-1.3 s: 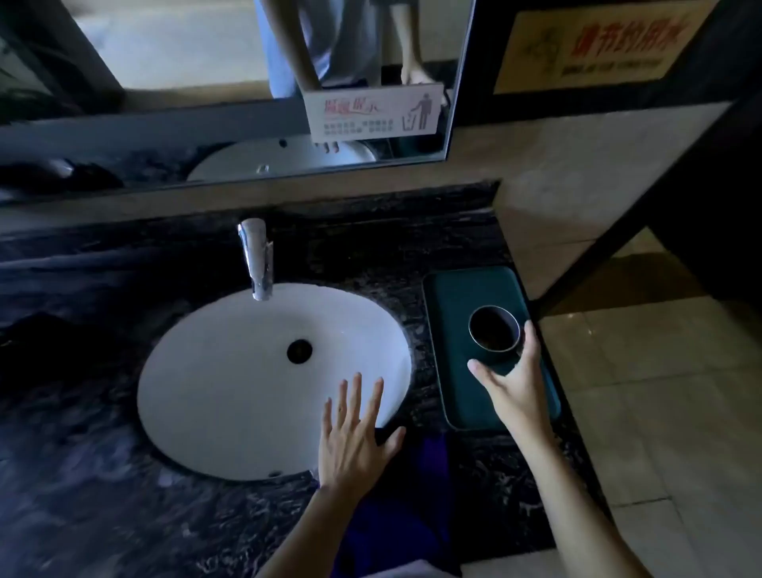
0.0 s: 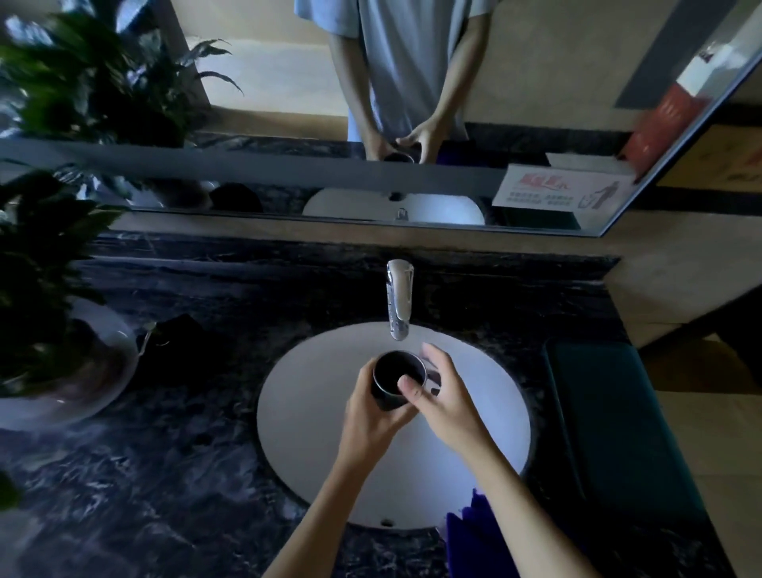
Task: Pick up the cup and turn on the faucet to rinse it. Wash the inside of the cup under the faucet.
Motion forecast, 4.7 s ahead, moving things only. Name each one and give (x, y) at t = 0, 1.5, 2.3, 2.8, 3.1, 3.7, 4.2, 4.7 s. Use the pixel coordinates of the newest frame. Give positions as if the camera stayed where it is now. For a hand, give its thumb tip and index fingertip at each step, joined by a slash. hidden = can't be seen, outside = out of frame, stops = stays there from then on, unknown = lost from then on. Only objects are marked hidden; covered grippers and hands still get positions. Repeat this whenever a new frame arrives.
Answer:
dark green cup: (398, 379) (396, 359) (391, 359) (395, 360) (393, 360) (395, 374) (396, 365) (393, 365)
left hand: (417, 396)/(393, 360) (407, 381)/(391, 348) (403, 383)/(388, 349) (406, 386)/(395, 343) (407, 382)/(393, 343) (396, 362)/(401, 365) (390, 342)/(412, 357) (394, 346)/(411, 361)
right hand: (400, 379)/(418, 348) (434, 379)/(425, 376) (413, 354)/(406, 350) (422, 359)/(416, 357) (422, 361)/(417, 357) (406, 371)/(402, 360) (414, 346)/(407, 357) (399, 351)/(406, 357)

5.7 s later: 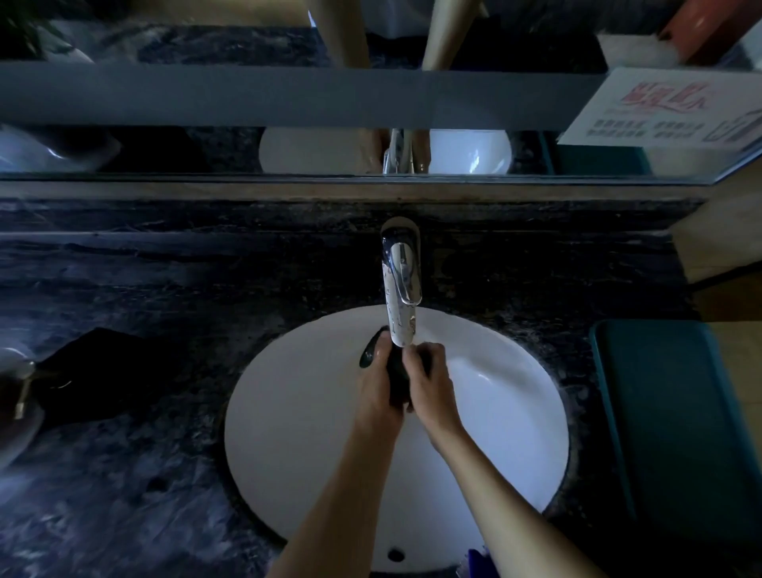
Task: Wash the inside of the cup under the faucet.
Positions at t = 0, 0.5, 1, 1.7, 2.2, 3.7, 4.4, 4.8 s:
dark green cup: (396, 367) (385, 370) (388, 367) (395, 368) (393, 362) (388, 366) (401, 356) (391, 349)
left hand: (395, 337)/(412, 355) (360, 342)/(404, 352) (372, 345)/(410, 350) (390, 344)/(413, 351) (388, 340)/(418, 354) (392, 346)/(399, 337) (425, 375)/(391, 334) (415, 374)/(389, 333)
right hand: (407, 347)/(409, 355) (392, 365)/(393, 344) (394, 349)/(393, 343) (404, 334)/(404, 343) (414, 338)/(409, 357) (394, 333)/(376, 351) (425, 362)/(410, 362) (427, 362)/(413, 363)

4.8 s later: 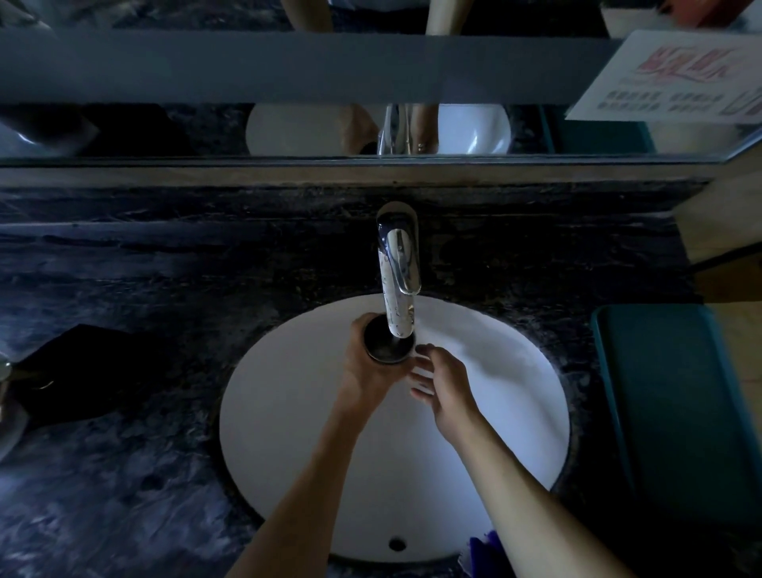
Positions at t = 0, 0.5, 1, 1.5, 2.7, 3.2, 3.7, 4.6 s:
dark green cup: (389, 340) (398, 350) (388, 356) (387, 359) (398, 347) (390, 359) (392, 349) (387, 356)
left hand: (415, 365)/(387, 323) (415, 375)/(393, 329) (401, 334)/(402, 329) (389, 328)/(402, 348) (415, 367)/(392, 327) (390, 332)/(405, 339) (392, 319)/(415, 339) (384, 328)/(409, 349)
right hand: (427, 351)/(412, 352) (426, 351)/(411, 350) (400, 339)/(391, 325) (400, 337)/(391, 342) (426, 356)/(412, 355) (404, 344)/(391, 342) (418, 326)/(404, 342) (414, 336)/(400, 355)

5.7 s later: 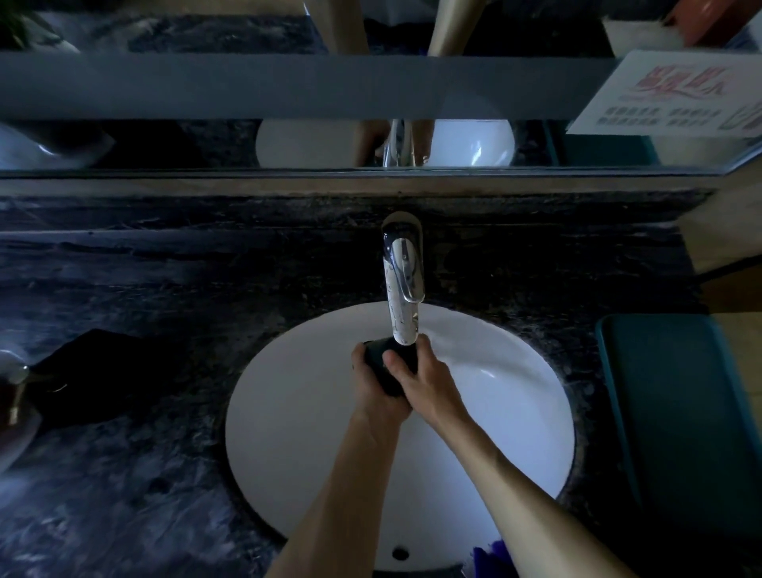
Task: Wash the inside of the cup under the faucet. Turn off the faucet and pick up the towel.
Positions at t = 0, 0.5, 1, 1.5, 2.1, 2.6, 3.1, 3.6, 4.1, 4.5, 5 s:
dark green cup: (391, 364) (396, 357) (398, 366) (392, 364) (390, 362) (392, 361) (392, 355) (398, 355) (400, 365) (378, 390) (357, 376)
left hand: (369, 341)/(409, 347) (398, 325)/(415, 346) (393, 336)/(417, 353) (393, 335)/(418, 352) (387, 334)/(415, 353) (419, 368)/(392, 337) (421, 376)/(391, 337) (422, 375)/(395, 334) (420, 390)/(401, 349) (366, 364)/(387, 369) (333, 351)/(361, 353)
right hand: (387, 350)/(398, 346) (403, 337)/(413, 350) (418, 342)/(410, 370) (409, 340)/(396, 368) (395, 344)/(411, 348) (429, 359)/(415, 363) (434, 363)/(420, 362) (429, 361)/(417, 362) (428, 369)/(415, 371) (431, 314)/(422, 322) (415, 297)/(403, 324)

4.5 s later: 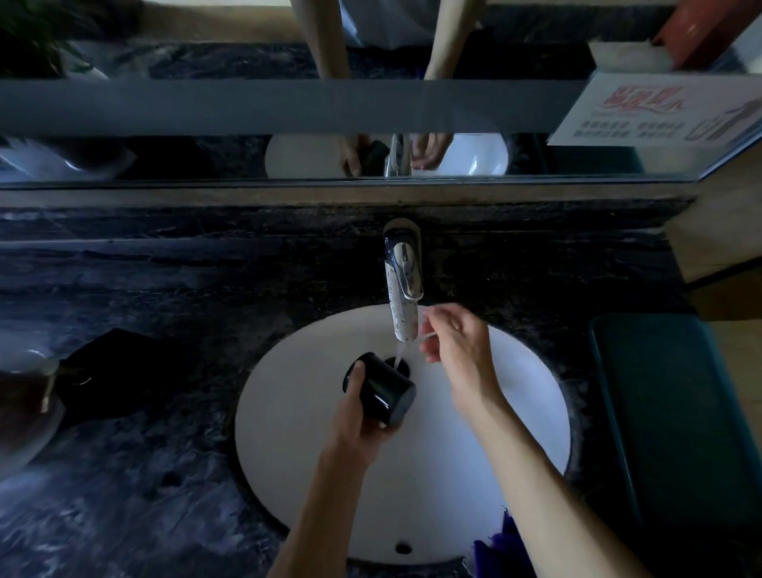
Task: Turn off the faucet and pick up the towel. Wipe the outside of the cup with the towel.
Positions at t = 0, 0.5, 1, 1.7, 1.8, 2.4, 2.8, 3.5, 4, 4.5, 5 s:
dark green cup: (381, 389) (360, 374) (363, 398) (386, 505) (389, 510) (401, 514) (436, 507) (432, 485) (449, 491) (433, 475) (433, 490)
purple towel: (502, 552) (502, 552) (502, 552) (502, 552) (502, 552) (549, 561) (497, 507) (463, 434) (472, 450) (462, 437) (454, 448)
left hand: (369, 363)/(390, 369) (338, 351)/(364, 353) (359, 373)/(360, 372) (409, 492)/(378, 465) (410, 496)/(380, 471) (415, 493)/(392, 467) (457, 489)/(423, 434) (465, 468)/(459, 437) (427, 458)/(435, 410) (369, 424)/(418, 424) (410, 437)/(453, 416)
right hand: (430, 314)/(422, 321) (415, 297)/(404, 322) (454, 367)/(446, 374) outside outside outside (577, 568)/(486, 477) (472, 498)/(486, 393) (536, 432)/(418, 392) (517, 399)/(460, 372) (486, 447)/(453, 392)

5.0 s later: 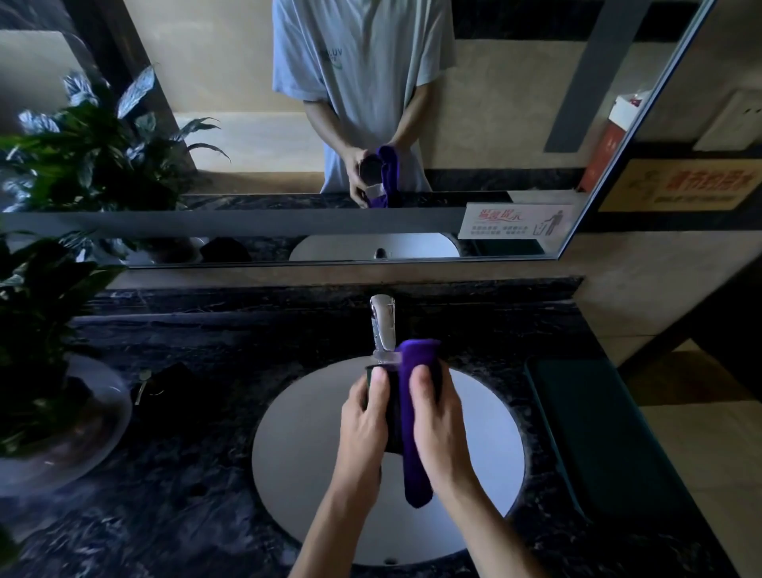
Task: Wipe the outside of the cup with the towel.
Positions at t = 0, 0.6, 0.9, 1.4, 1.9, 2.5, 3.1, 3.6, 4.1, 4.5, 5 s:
dark green cup: (394, 408) (404, 397) (413, 388) (412, 382) (417, 394) (422, 404) (419, 421) (413, 409) (416, 418) (404, 411) (387, 412)
purple towel: (416, 417) (416, 442) (405, 440) (417, 434) (401, 439) (401, 442) (390, 446) (394, 456) (383, 433) (385, 463) (406, 466)
left hand: (378, 363)/(408, 375) (342, 363)/(386, 369) (384, 366)/(413, 376) (390, 357)/(408, 347) (355, 352)/(397, 352) (400, 366)/(399, 330) (406, 372)/(414, 352) (407, 371)/(421, 357) (399, 377)/(396, 335) (383, 378)/(390, 351) (376, 387)/(403, 379)
right hand: (417, 365)/(404, 354) (413, 366)/(387, 364) (428, 351)/(377, 367) (433, 347)/(446, 308) (427, 359)/(429, 371) (427, 363)/(432, 373) (422, 379)/(400, 384) (416, 357)/(421, 387) (396, 373)/(406, 395) (420, 372)/(402, 375) (412, 380)/(401, 378)

